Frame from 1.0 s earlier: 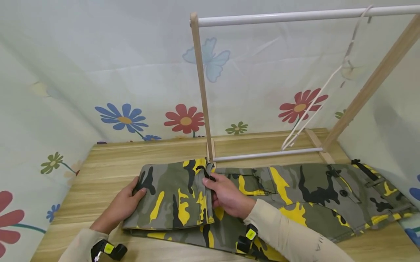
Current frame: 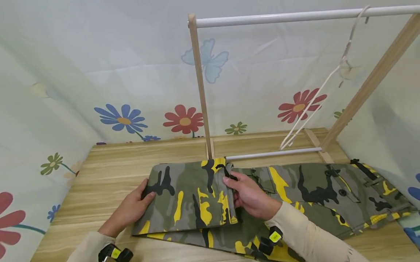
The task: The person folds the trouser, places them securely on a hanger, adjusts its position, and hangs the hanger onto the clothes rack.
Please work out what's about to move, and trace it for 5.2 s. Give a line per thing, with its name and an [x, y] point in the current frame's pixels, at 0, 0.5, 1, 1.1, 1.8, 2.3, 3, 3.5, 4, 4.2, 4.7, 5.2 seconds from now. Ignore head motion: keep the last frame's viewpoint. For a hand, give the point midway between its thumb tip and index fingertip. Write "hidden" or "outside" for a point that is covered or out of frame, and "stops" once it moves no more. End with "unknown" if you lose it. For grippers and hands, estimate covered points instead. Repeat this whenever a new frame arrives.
yellow and green camouflage trousers: [276, 204] [279, 203] [279, 203] [279, 203] [281, 203] [273, 209] [269, 209] [283, 199] [276, 202] stops
left hand: [149, 184] [152, 186] [153, 186] [153, 186] [153, 187] [160, 173] [162, 172] [164, 175] [162, 177] [163, 176] [184, 190] [173, 192]
right hand: [224, 173] [235, 179] [236, 190] [237, 190] [242, 190] [235, 172] [234, 174] [240, 189] [246, 221] [251, 221] [226, 199] [228, 201]

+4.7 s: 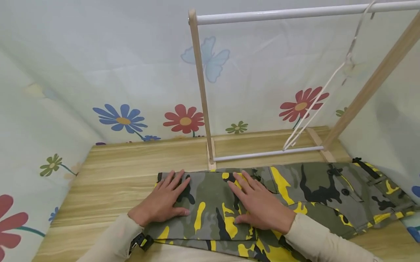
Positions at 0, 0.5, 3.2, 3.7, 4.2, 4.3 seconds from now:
yellow and green camouflage trousers: [282, 202] [281, 202] [274, 209] stops
left hand: [185, 190] [174, 192] [151, 224] [152, 222] [158, 177] [160, 175]

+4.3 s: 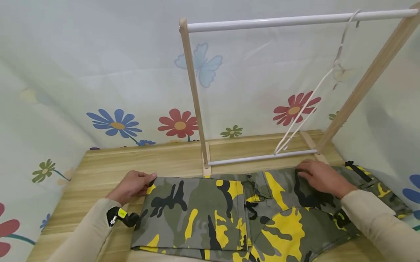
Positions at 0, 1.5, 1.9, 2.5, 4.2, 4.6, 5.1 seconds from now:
yellow and green camouflage trousers: [269, 213] [259, 214] [257, 214] [253, 217] [288, 207] [301, 206] [311, 205]
left hand: [154, 179] [145, 192] [143, 191] [138, 193] [165, 205] [177, 205] [189, 204]
right hand: [289, 175] [338, 171] unknown

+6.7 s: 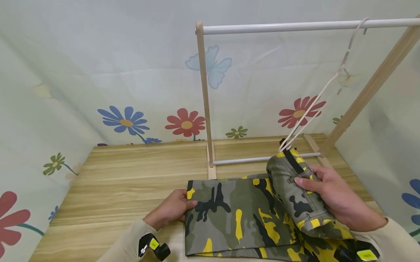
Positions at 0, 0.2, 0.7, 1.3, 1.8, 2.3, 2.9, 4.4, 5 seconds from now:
yellow and green camouflage trousers: [269, 213] [264, 213] [256, 213] [256, 213] [255, 213] [255, 212] [255, 212] [252, 215] [250, 216]
left hand: [193, 198] [193, 198] [191, 197] [195, 200] [201, 197] [207, 199] [202, 197] [194, 196] [192, 196]
right hand: [286, 173] [274, 176] [252, 182] [229, 189] [212, 199] [200, 213] [207, 220] [276, 179] [290, 213]

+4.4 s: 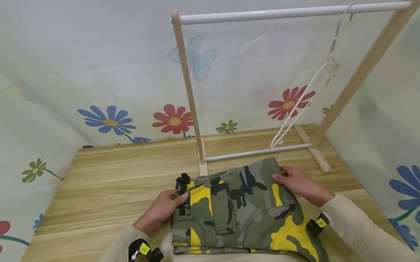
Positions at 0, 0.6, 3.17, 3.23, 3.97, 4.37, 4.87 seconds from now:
left hand: [185, 194] [183, 195] [182, 213] [182, 212] [176, 195] [176, 196] [174, 210]
right hand: [267, 174] [281, 207] [309, 244] [305, 234] [264, 161] [262, 165] [279, 193]

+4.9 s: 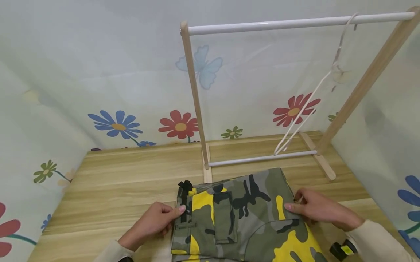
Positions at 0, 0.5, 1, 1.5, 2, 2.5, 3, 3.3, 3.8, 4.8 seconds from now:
left hand: [178, 214] [175, 194] [180, 190] [179, 186] [179, 204] [179, 179] [188, 135] [192, 121] [201, 126] [203, 128]
right hand: [284, 199] [277, 174] [272, 178] [274, 165] [265, 176] [271, 176] [272, 176] [274, 178] [275, 180] [289, 168]

